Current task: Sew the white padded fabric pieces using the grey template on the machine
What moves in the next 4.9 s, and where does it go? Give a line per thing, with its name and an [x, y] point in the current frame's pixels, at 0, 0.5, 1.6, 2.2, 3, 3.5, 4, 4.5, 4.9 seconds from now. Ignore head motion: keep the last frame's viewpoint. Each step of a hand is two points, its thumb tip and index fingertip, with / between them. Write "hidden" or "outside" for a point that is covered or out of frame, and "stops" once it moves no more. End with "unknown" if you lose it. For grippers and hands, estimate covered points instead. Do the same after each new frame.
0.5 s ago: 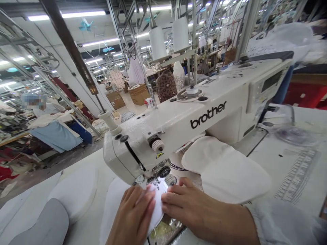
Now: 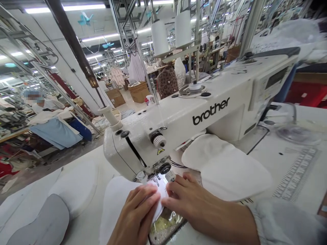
white padded fabric piece: [130, 211] [128, 211] [126, 213] [131, 217] [141, 222] [142, 221] [141, 217] [141, 215] [142, 218]
left hand: [154, 206]/[161, 195] [153, 204]/[161, 191] [152, 205]/[159, 191] [154, 204]/[158, 188] [152, 211]/[156, 191] [153, 206]/[155, 188] [150, 195]/[150, 182] [147, 201]/[154, 192] [150, 206]/[157, 198]
right hand: [175, 200]/[170, 207] [171, 190]/[166, 197] [173, 185]/[165, 192] [170, 186]/[170, 190] [174, 221]/[176, 219] [175, 211]/[181, 215] [175, 216]/[184, 221] [174, 217]/[184, 223] [176, 202]/[182, 213]

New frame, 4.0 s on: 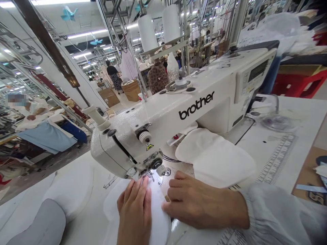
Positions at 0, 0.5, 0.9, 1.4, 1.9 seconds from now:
left hand: [146, 191]/[146, 178] [143, 197]/[149, 188] [146, 201]/[153, 193] [146, 197]/[151, 189] [144, 195]/[149, 185]
right hand: [169, 207]/[178, 211] [169, 209]/[178, 213] [170, 195]/[176, 205] [169, 191]/[174, 199] [165, 195]/[165, 198]

